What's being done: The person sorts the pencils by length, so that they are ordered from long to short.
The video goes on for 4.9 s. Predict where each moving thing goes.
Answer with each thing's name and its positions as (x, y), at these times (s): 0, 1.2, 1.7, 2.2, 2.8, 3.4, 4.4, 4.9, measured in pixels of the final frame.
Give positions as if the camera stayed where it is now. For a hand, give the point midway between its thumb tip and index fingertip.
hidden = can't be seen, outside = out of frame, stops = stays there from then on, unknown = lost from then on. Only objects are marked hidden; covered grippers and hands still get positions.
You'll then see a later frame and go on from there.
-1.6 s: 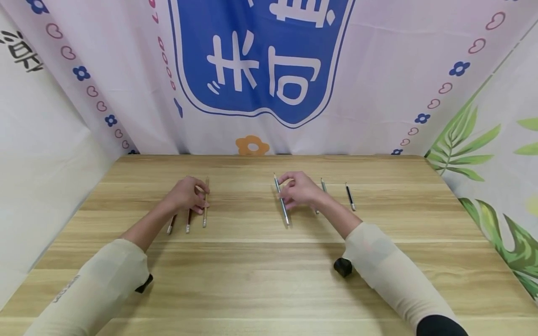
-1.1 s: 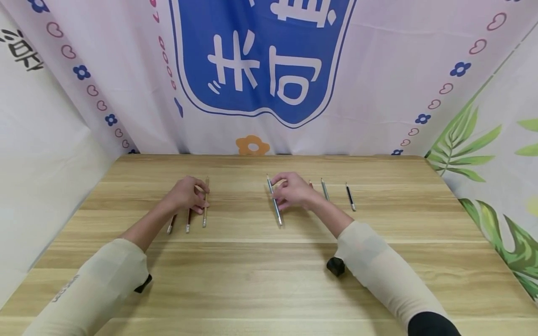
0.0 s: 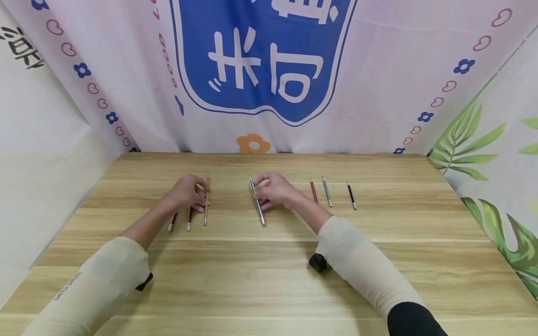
longer teal pencil: (257, 201) (240, 202) (229, 201) (225, 199) stops
right hand: (246, 192) (229, 194) (219, 194) (217, 191) stops

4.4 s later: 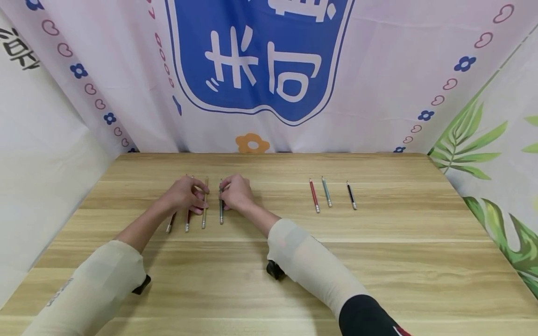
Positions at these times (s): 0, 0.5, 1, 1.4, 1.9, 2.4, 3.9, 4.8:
left hand: (202, 199) (201, 199) (202, 199) (202, 197) (209, 193) (214, 192) (219, 192) (242, 185)
right hand: (213, 192) (213, 193) (213, 193) (212, 193) (221, 190) (234, 189) (290, 177) (311, 179)

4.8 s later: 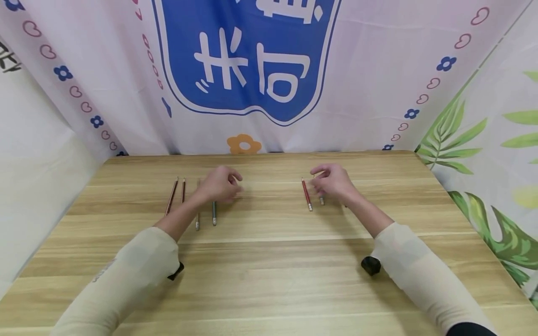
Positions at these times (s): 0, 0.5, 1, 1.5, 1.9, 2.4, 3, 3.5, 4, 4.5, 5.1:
short red pencil: (306, 194) (306, 194) (306, 194) (306, 194) (307, 195) (299, 195) (295, 195) (294, 195) (289, 194) (281, 192) (275, 191)
short light blue pencil: (321, 200) (321, 200) (321, 200) (321, 200) (321, 200) (319, 189) stops
left hand: (235, 186) (260, 186) (279, 189) (295, 184) (297, 189) (290, 189) (287, 188) (289, 189) (286, 185) (279, 187) (273, 184)
right hand: (303, 179) (315, 180) (319, 181) (316, 181) (314, 182) (309, 183) stops

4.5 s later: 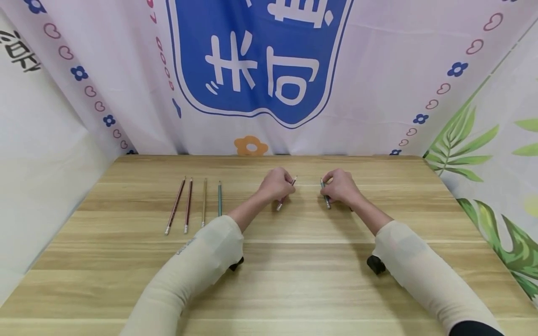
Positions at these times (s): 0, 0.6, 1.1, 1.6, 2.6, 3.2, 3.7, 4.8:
short red pencil: (287, 194) (281, 192) (271, 194) (260, 194) (244, 193) (237, 194) stops
short light blue pencil: (324, 193) (325, 193) (325, 194) (321, 193) (308, 195) (301, 193) (298, 193) (294, 193)
left hand: (285, 189) (279, 186) (268, 185) (258, 184) (240, 185) (233, 186) (231, 188) (231, 194)
right hand: (315, 187) (315, 188) (315, 187) (311, 187) (297, 189) (291, 187) (288, 186) (284, 188)

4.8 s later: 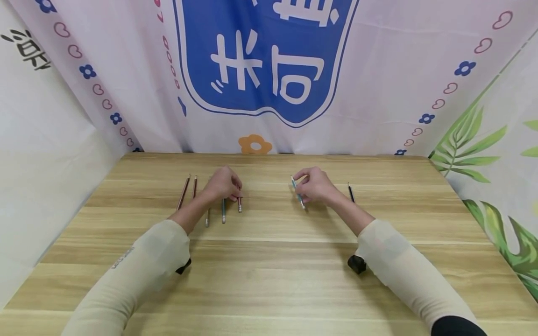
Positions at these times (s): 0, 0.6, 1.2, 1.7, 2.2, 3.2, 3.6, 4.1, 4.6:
short light blue pencil: (298, 192) (288, 193) (278, 194) (265, 194) (256, 193) (249, 194) stops
right hand: (287, 186) (278, 187) (268, 187) (256, 188) (248, 186) (243, 187) stops

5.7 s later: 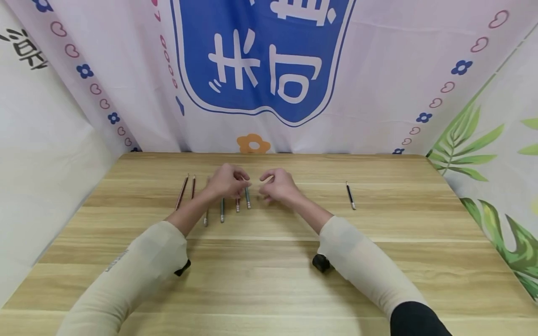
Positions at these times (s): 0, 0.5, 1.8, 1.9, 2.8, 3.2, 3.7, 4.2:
right hand: (253, 186) (267, 185) (309, 179) (313, 178) (337, 178) (340, 183) stops

